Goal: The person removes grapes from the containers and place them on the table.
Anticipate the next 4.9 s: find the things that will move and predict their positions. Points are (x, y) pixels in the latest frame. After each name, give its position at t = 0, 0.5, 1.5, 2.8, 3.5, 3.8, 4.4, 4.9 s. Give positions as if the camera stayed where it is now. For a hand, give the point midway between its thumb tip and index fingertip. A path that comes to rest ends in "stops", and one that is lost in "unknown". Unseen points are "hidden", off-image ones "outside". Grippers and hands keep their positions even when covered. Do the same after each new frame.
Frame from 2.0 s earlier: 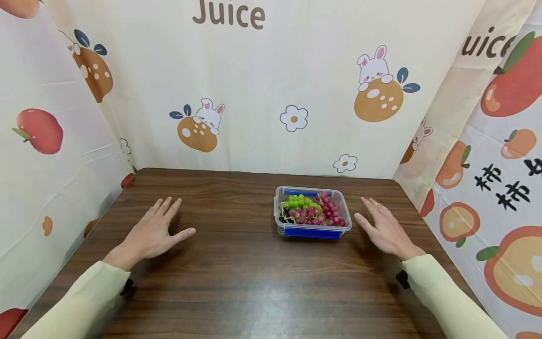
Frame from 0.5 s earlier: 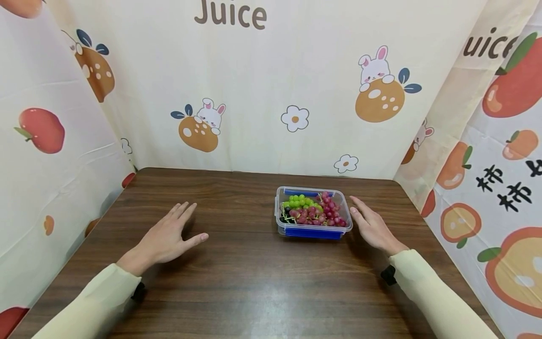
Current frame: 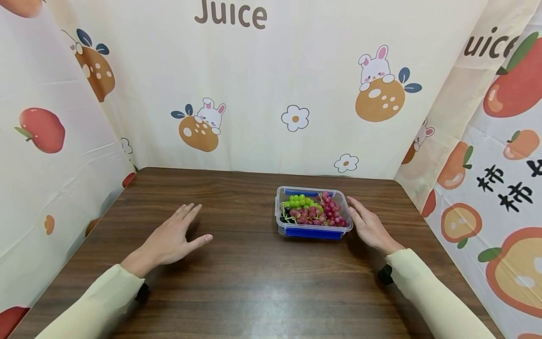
left hand: (203, 221) (206, 222) (214, 222) (232, 219) (245, 221) (250, 220) unknown

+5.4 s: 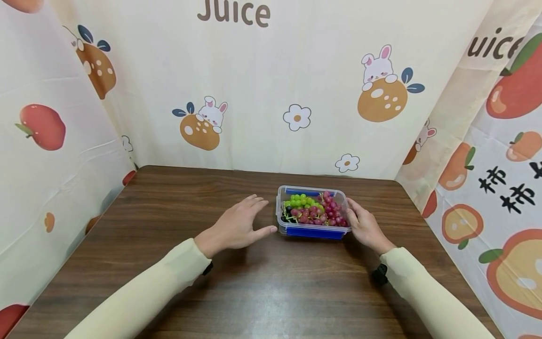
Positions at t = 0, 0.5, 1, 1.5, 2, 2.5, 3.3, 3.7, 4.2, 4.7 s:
left hand: (272, 216) (278, 214) (284, 213) (291, 212) (297, 212) (302, 212) (308, 213) (311, 212) (313, 214) (309, 220)

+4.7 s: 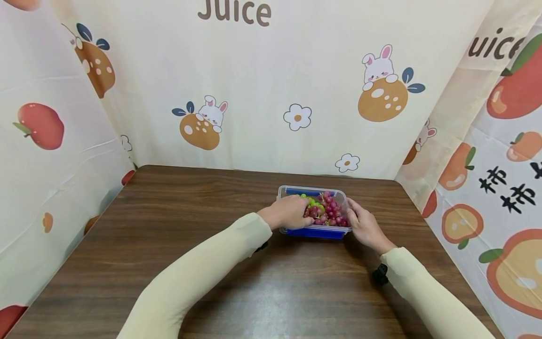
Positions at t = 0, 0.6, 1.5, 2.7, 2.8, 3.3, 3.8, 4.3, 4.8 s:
light red grape bunch: (313, 214) (313, 214) (313, 206) (289, 173) (286, 170) (267, 165) (255, 172) (253, 185) (252, 197)
left hand: (310, 220) (312, 216) (312, 209) (287, 173) (283, 170) (264, 165) (252, 172) (249, 185) (247, 198)

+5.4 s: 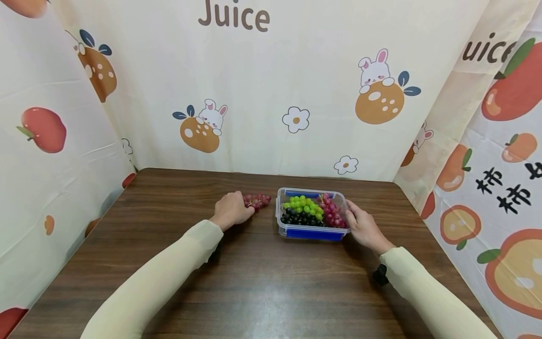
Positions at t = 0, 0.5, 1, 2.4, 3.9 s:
left hand: (245, 209) (245, 203) (251, 196) (276, 196) (304, 212)

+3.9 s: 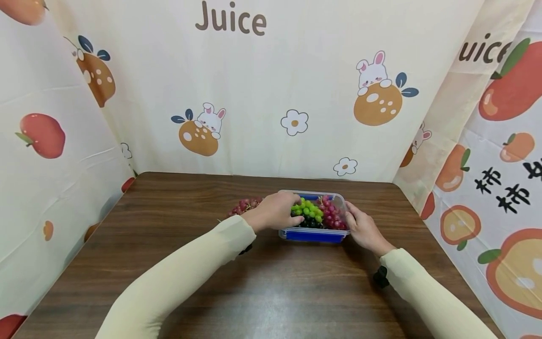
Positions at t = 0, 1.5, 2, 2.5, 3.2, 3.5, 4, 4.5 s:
black grape bunch: (307, 223) (307, 223) (307, 223) (307, 223) (305, 220) (305, 219) (305, 214) (303, 205)
left hand: (303, 214) (299, 225) (296, 226) (296, 224) (299, 226) (302, 226) (301, 219) (300, 206)

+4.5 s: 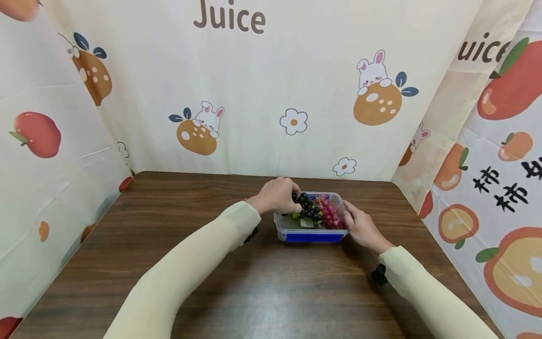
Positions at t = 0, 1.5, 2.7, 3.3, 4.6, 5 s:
black grape bunch: (304, 205) (271, 178) (239, 177) (226, 180) (218, 201) (218, 200)
left hand: (299, 205) (269, 180) (237, 181) (223, 186) (212, 207) (209, 203)

